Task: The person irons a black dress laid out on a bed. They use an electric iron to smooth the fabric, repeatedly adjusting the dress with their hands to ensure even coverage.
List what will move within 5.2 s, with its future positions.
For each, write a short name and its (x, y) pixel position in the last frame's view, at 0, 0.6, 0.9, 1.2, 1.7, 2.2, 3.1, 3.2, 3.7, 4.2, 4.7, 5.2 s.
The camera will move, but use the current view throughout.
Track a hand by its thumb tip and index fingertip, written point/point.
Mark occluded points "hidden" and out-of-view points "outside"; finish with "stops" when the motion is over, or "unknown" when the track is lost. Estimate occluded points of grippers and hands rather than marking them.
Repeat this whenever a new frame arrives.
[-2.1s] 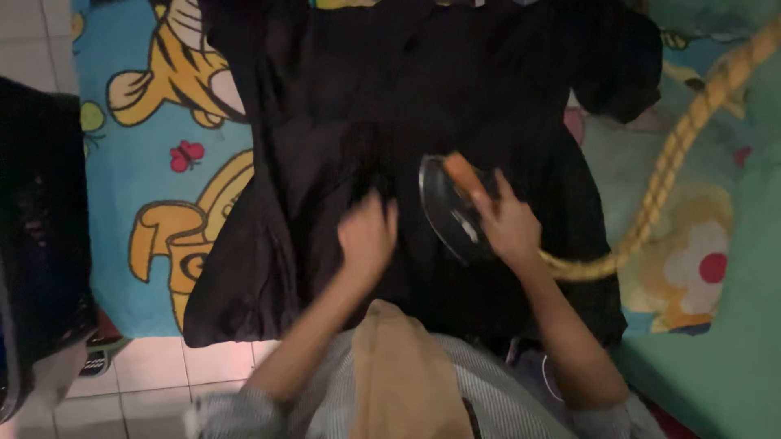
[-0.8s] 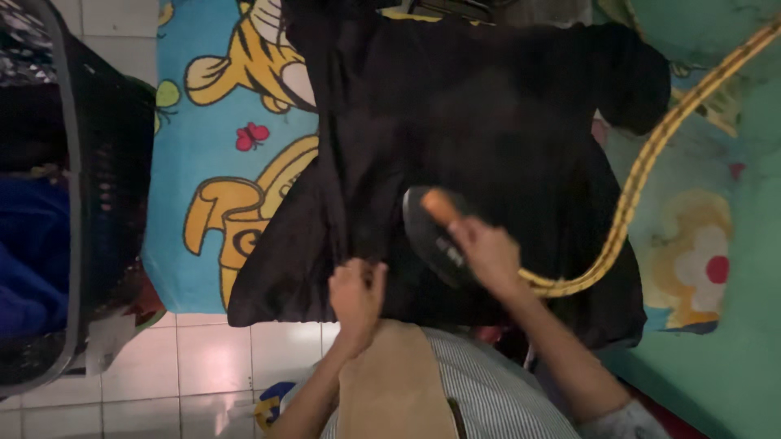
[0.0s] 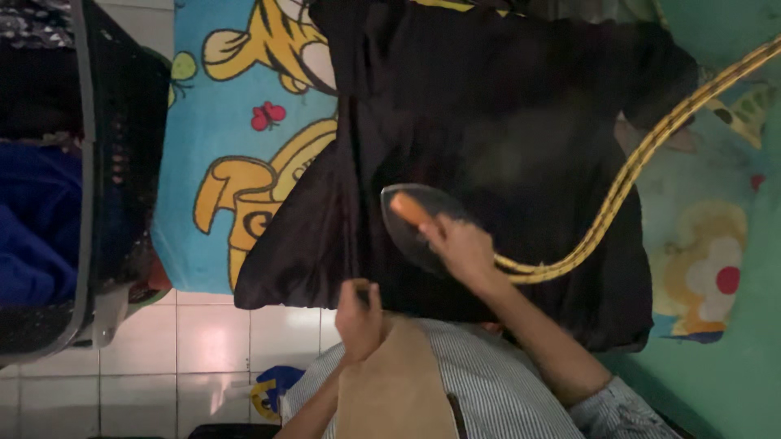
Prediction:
black iron with orange handle: (423, 227) (509, 161) (488, 180) (464, 247) (523, 212) (492, 268) (472, 210) (475, 183) (433, 229) (451, 200) (421, 250) (490, 193)
black dress: (470, 165) (470, 165) (470, 165) (470, 165) (470, 165) (470, 165) (470, 165) (470, 165) (483, 167) (482, 167) (481, 170) (483, 180)
left hand: (375, 283)/(365, 282) (442, 309)/(460, 288) (439, 312)/(450, 301) (399, 204)/(401, 196) (488, 113)/(504, 97) (492, 62)/(514, 52) (428, 108)/(428, 90) (396, 179)/(384, 176) (361, 272)/(358, 274) (349, 145)/(331, 141) (327, 140)/(319, 142) (400, 313)/(394, 314)
right hand: (423, 225)/(442, 232) (523, 143)/(529, 156) (496, 168)/(507, 173) (456, 255)/(474, 251) (529, 212)/(536, 221) (485, 287)/(502, 282) (465, 218)/(484, 213) (467, 183)/(481, 190) (426, 232)/(444, 234) (454, 193)/(460, 199) (422, 254)/(438, 253) (498, 178)/(505, 188)

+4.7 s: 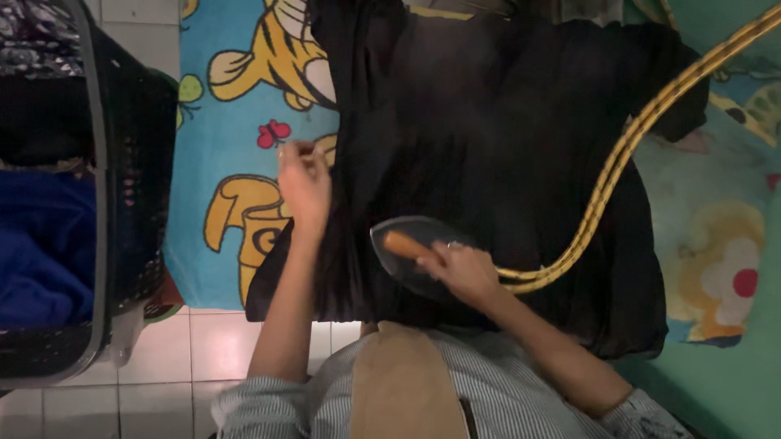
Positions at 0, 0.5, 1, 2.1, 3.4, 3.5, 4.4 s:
black iron with orange handle: (419, 256) (486, 198) (444, 271) (754, 187) outside stops
black dress: (478, 171) (482, 181) (489, 177) (478, 168) (511, 7) (500, 29) (482, 161)
left hand: (319, 149)/(312, 151) (404, 319)/(399, 320) (377, 314)/(373, 323) (367, 30)/outside outside outside (279, 227)/(257, 220)
right hand: (421, 259)/(439, 257) (496, 179)/(506, 188) (443, 276)/(460, 267) outside/(757, 213) outside outside (511, 181)/(508, 176)

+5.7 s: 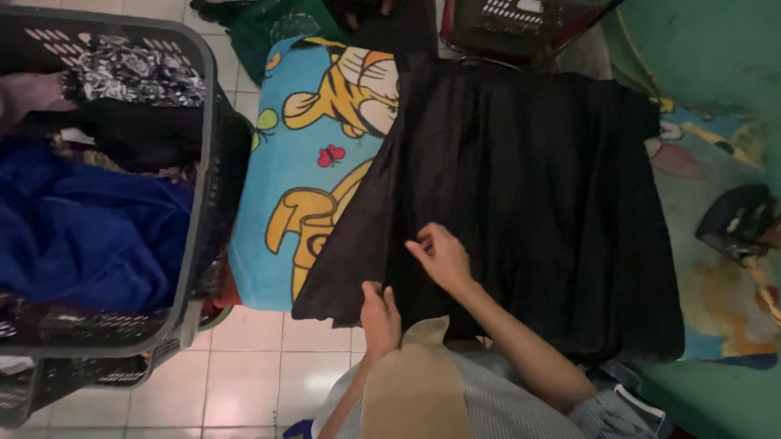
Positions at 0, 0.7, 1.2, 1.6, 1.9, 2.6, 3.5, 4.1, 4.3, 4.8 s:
black iron with orange handle: (743, 224) (743, 224) (743, 224) (743, 224) (743, 224) (743, 224) (710, 218) (564, 212) (494, 178) (450, 247)
black dress: (506, 207) (502, 194) (487, 189) (490, 183) (480, 187) stops
left hand: (388, 289)/(381, 289) (420, 255)/(412, 226) (462, 274)/(446, 272) (455, 287)/(449, 276) (449, 287)/(445, 252) (483, 317)/(493, 282) (477, 331)/(490, 303) (437, 287)/(431, 286) (449, 300)/(435, 293) (415, 299)/(409, 303)
right hand: (411, 245)/(425, 240) (469, 275)/(485, 253) (534, 275)/(559, 269) (573, 285)/(582, 275) (522, 275)/(555, 253) (504, 275)/(526, 250) (733, 229)/(754, 226) (601, 203)/(591, 231) (507, 171)/(505, 189) (455, 255)/(461, 255)

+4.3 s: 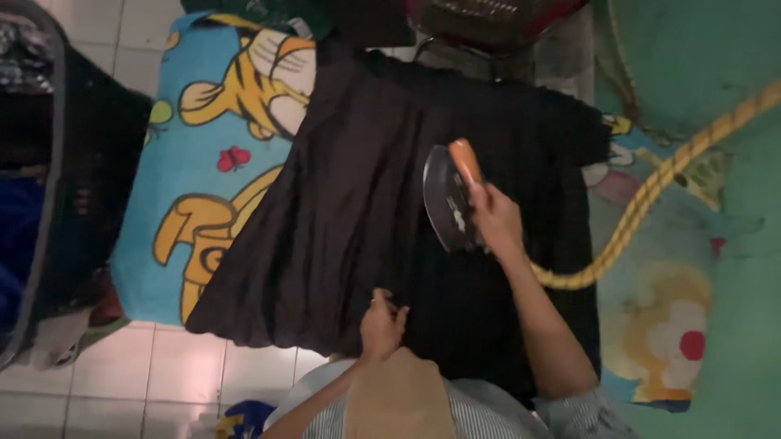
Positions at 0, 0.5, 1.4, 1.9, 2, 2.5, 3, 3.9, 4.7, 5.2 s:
black iron with orange handle: (456, 195) (400, 264) (410, 196) (344, 273) (343, 248) (335, 185) (376, 138) (330, 144) (367, 110) (286, 217)
black dress: (427, 219) (427, 219) (427, 219) (427, 219) (427, 219) (439, 206) (455, 217) (446, 185) (452, 198) (454, 188)
left hand: (404, 309)/(391, 300) (367, 307)/(360, 311) (357, 307)/(348, 304) (301, 296)/(292, 300) (299, 288)/(279, 288) (286, 288)/(284, 292) (287, 293)/(282, 297) (276, 243)/(268, 244) (293, 273)/(284, 276) (224, 271)/(212, 272)
right hand: (476, 185)/(473, 201) (412, 267)/(420, 266) (424, 185)/(432, 190) (363, 272)/(375, 275) (365, 246)/(377, 252) (365, 168)/(374, 177) (403, 119)/(407, 139) (341, 140)/(354, 151) (391, 100)/(403, 112) (306, 228)/(324, 228)

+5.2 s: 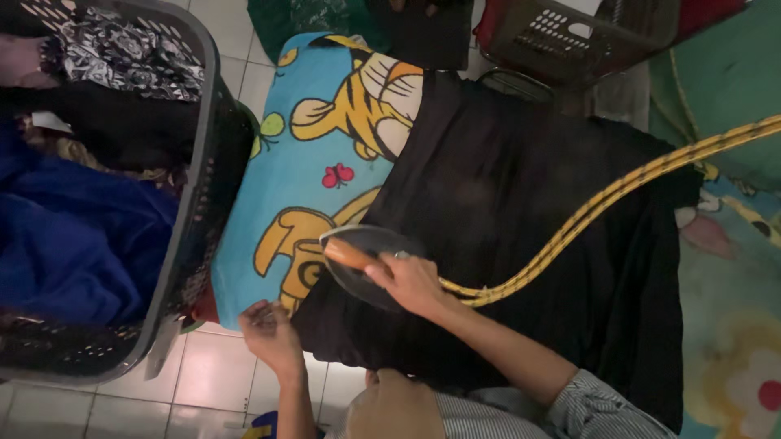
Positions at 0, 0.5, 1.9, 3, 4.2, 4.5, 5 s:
black iron with orange handle: (370, 265) (438, 174) (452, 235) (444, 269) (445, 238) (427, 293) (559, 255)
black dress: (519, 238) (514, 230) (523, 227) (541, 236) (531, 250) stops
left hand: (278, 302)/(266, 302) (343, 318)/(332, 315) (381, 181)/(375, 180) (356, 274)/(347, 280) (394, 354)/(389, 336) (342, 349)/(338, 346) (470, 380)/(489, 353)
right hand: (367, 267)/(381, 265) (451, 167)/(456, 172) (464, 221)/(463, 232) (461, 258)/(466, 266) (449, 234)/(454, 237) (436, 290)/(441, 287) (582, 250)/(576, 258)

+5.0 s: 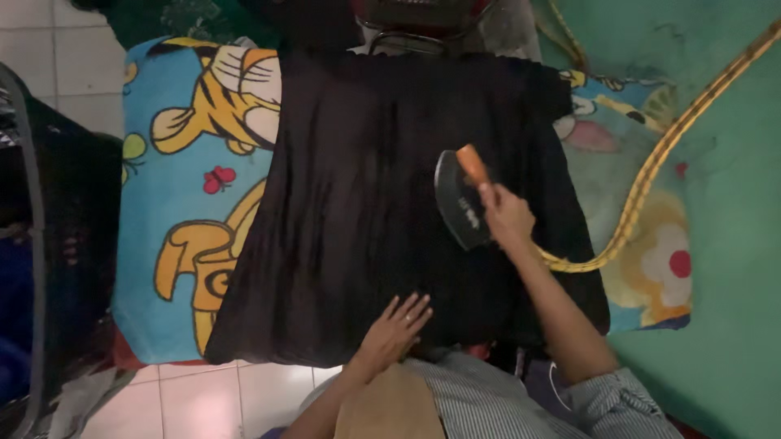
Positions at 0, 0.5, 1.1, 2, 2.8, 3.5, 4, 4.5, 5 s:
black iron with orange handle: (469, 195) (403, 221) (387, 184) (388, 238) (409, 272) (636, 219) (654, 212) (648, 206) (639, 198)
black dress: (415, 205) (415, 205) (417, 205) (412, 203) (410, 198) (410, 198) (403, 187) (397, 185) (394, 186)
left hand: (419, 338)/(430, 308) (385, 339)/(378, 310) (341, 330)/(334, 329) (377, 332)/(361, 334) (353, 332)/(350, 334) (414, 333)/(412, 326) (408, 296)/(405, 293) (400, 285)/(401, 288) (404, 287)/(406, 291)
right hand: (485, 184)/(488, 193) (410, 216)/(422, 216) (396, 169)/(407, 171) (404, 230)/(415, 227) (417, 268)/(430, 261) (669, 208)/(650, 232) (695, 201)/(704, 214) unknown

